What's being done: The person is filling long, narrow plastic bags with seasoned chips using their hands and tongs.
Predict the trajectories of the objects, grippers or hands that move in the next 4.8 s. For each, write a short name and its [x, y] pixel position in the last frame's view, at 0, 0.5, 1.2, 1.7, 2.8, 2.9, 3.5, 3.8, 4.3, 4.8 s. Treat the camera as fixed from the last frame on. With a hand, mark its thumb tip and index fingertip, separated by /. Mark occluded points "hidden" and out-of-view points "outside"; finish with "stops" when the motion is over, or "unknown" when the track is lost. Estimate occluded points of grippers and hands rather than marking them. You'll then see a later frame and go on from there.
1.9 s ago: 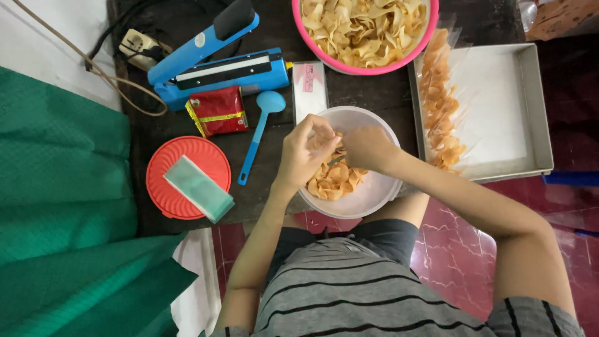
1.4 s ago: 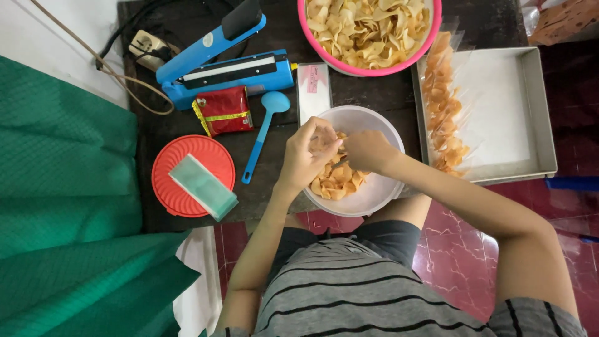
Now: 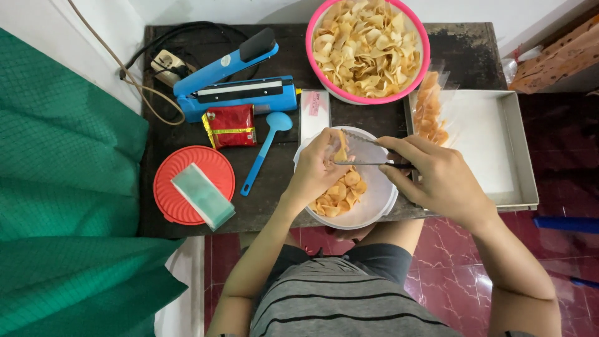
metal tongs with black handle: [377, 154] [405, 137] [363, 154] [347, 161] [403, 151] [391, 151] [373, 163] [371, 168] [379, 161] [388, 165]
narrow clear plastic bag of chips: [334, 152] [332, 157] [317, 172] [316, 173] [345, 164] [344, 163] [349, 167] stops
left hand: [355, 159]/[342, 151] [354, 162]/[345, 148] [338, 175]/[327, 162] [337, 175]/[325, 165] [361, 171]/[355, 154] [360, 169]/[350, 157] [359, 172]/[355, 157] [362, 181]/[361, 159] [362, 172]/[359, 158] [363, 177]/[358, 156]
right hand: [384, 169]/[377, 140] [402, 155]/[400, 125] [332, 178]/[339, 173] [348, 166]/[356, 164] [451, 130]/[420, 142] [439, 133]/[411, 144] [416, 147]/[409, 161] [410, 150]/[401, 157] [432, 139]/[419, 159] [383, 163]/[386, 147]

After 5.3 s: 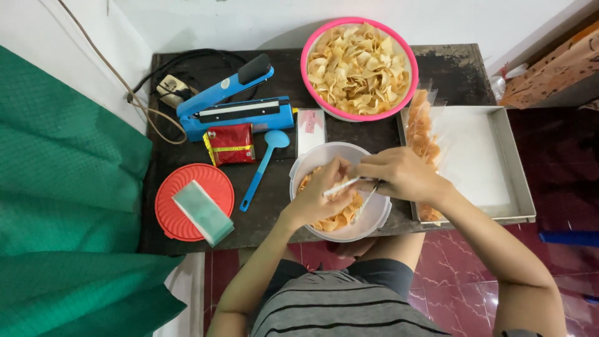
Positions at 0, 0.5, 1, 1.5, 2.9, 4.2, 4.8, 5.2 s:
metal tongs with black handle: [360, 187] [366, 182] [361, 175] [376, 151] [340, 203] hidden [366, 155] [370, 164]
narrow clear plastic bag of chips: [343, 183] [333, 186] [330, 185] [315, 182] [326, 176] [323, 178] [317, 178] [323, 181]
orange seasoned chip: hidden hidden hidden hidden hidden hidden [341, 151] [338, 163]
left hand: [356, 193]/[351, 174] [349, 222]/[328, 142] [358, 196]/[351, 155] [334, 185]/[327, 172] [346, 179]/[345, 168] [344, 183]/[341, 170] [338, 186]/[333, 170] [343, 186]/[333, 179]
right hand: [352, 184]/[350, 175] [365, 179]/[361, 177] [343, 179]/[344, 166] [378, 154]/[379, 152] [341, 195]/[351, 196] [351, 201]/[353, 203] [374, 161]/[373, 154] [379, 170]/[373, 156]

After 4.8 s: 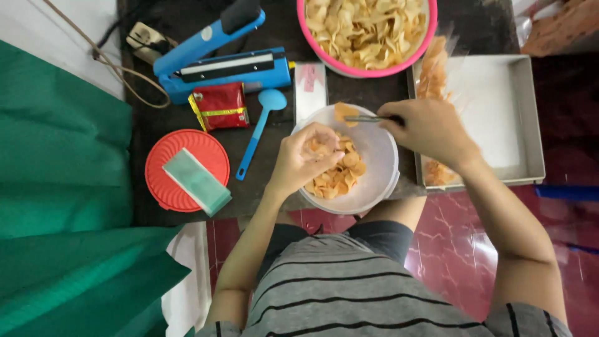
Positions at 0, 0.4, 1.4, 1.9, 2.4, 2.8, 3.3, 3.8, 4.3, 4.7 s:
metal tongs with black handle: [374, 119] [383, 132] [410, 103] [357, 163] [356, 172] [351, 165] stops
narrow clear plastic bag of chips: [319, 148] [326, 153] [318, 148] [308, 144] [317, 158] [335, 169] [332, 181] [363, 201] [381, 210] [426, 206]
orange seasoned chip: [346, 114] [345, 133] [318, 144] hidden hidden hidden hidden hidden hidden hidden
left hand: [343, 157]/[338, 138] [350, 159]/[338, 150] [341, 154]/[335, 145] [311, 137]/[318, 119] [327, 133]/[334, 136] [330, 159]/[340, 126] [329, 163]/[344, 146] [370, 189]/[370, 182] [385, 196]/[387, 191] [425, 188]/[421, 181]
right hand: [384, 126]/[383, 117] [393, 141]/[387, 125] [412, 117]/[423, 98] [359, 169]/[365, 157] [338, 161]/[336, 153] [334, 160]/[338, 155] [342, 176]/[343, 161] [376, 189]/[383, 181] [392, 196]/[395, 193] [436, 200]/[440, 189]

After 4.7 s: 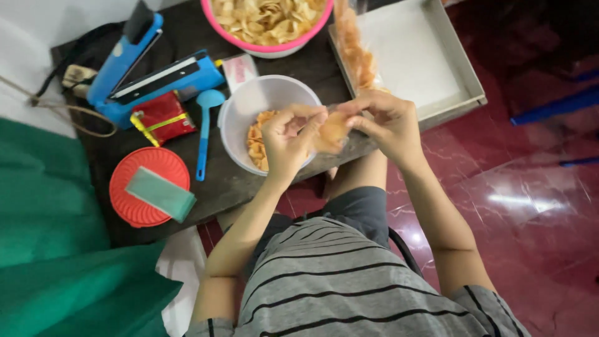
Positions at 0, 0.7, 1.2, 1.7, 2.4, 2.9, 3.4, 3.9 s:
narrow clear plastic bag of chips: [333, 130] [412, 43] outside outside outside outside [357, 3] [366, 4]
left hand: [327, 114]/[321, 109] [406, 39]/[400, 36] outside outside outside outside outside outside
right hand: [337, 120]/[339, 110] [421, 34]/[423, 31] outside outside outside outside [360, 37]/[371, 3] [355, 27]/[367, 4]

